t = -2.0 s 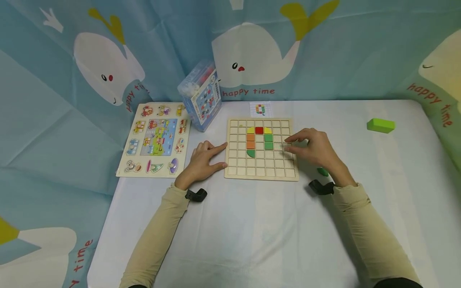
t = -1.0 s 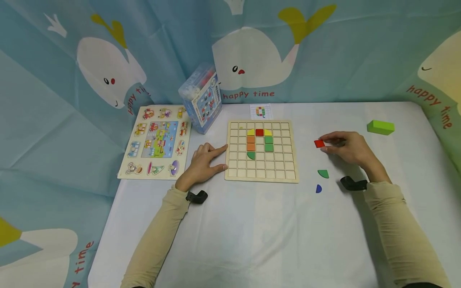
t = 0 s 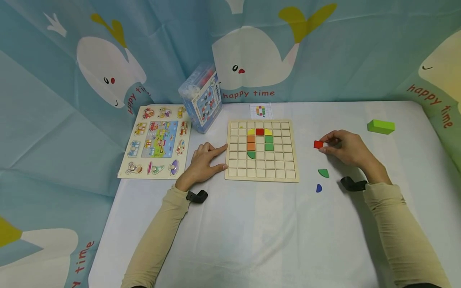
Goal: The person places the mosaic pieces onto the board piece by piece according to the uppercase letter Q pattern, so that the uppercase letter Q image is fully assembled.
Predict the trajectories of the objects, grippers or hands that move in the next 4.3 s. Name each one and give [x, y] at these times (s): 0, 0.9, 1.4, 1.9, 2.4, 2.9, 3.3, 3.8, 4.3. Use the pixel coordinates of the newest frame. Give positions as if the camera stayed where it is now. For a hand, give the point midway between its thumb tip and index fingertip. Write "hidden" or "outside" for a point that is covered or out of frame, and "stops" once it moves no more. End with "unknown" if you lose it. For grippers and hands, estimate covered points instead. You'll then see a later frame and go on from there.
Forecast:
red square mosaic piece: [318, 144] [316, 146] [315, 146] [317, 144] [316, 141] [309, 140] [298, 140] [286, 144] [274, 150]
right hand: [331, 146] [331, 145] [327, 147] [329, 145] [329, 142] [321, 140] [310, 141] [298, 145] [287, 150]

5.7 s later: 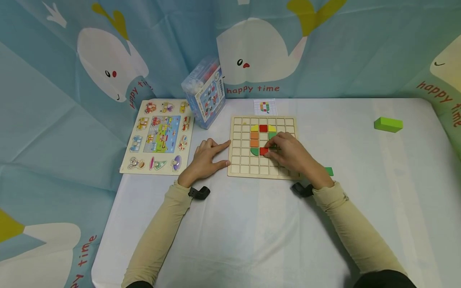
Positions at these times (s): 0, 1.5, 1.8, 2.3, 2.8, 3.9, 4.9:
green quarter-circle mosaic piece: [329, 170] [329, 170] [329, 170] [330, 171] [330, 166] [320, 169] [315, 172]
right hand: [277, 152] [317, 157] [333, 167] [339, 174] [340, 170] [331, 169] [324, 174]

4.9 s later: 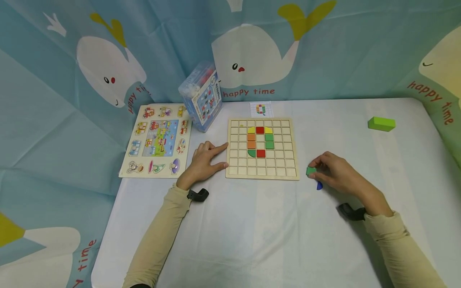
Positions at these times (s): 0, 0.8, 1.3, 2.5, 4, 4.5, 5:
green quarter-circle mosaic piece: [311, 171] [302, 162] [302, 160] [283, 174] [290, 166] [296, 154] [291, 152]
right hand: [320, 173] [313, 165] [311, 161] [312, 162] [298, 169] [302, 156] [299, 152]

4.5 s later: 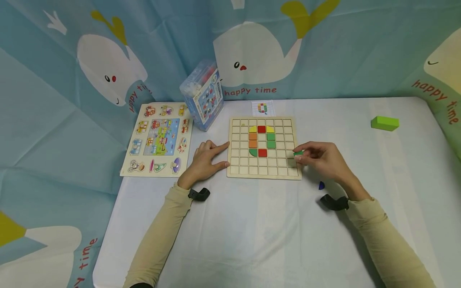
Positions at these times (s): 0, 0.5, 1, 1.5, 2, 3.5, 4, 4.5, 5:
green quarter-circle mosaic piece: [298, 154] [293, 151] [284, 150] [277, 151] [273, 152] stops
right hand: [304, 156] [301, 152] [292, 151] [286, 153] [283, 153] [305, 155] [330, 182] [331, 189] [326, 191]

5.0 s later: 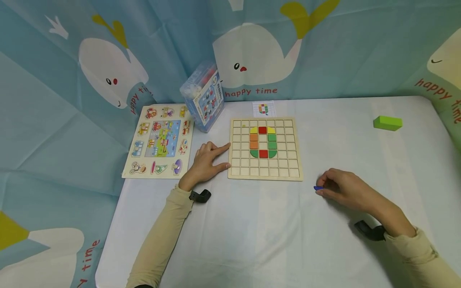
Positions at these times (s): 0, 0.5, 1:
blue semicircle mosaic piece: [318, 188] [309, 180] [287, 163]
right hand: [328, 192] [319, 184] [296, 167]

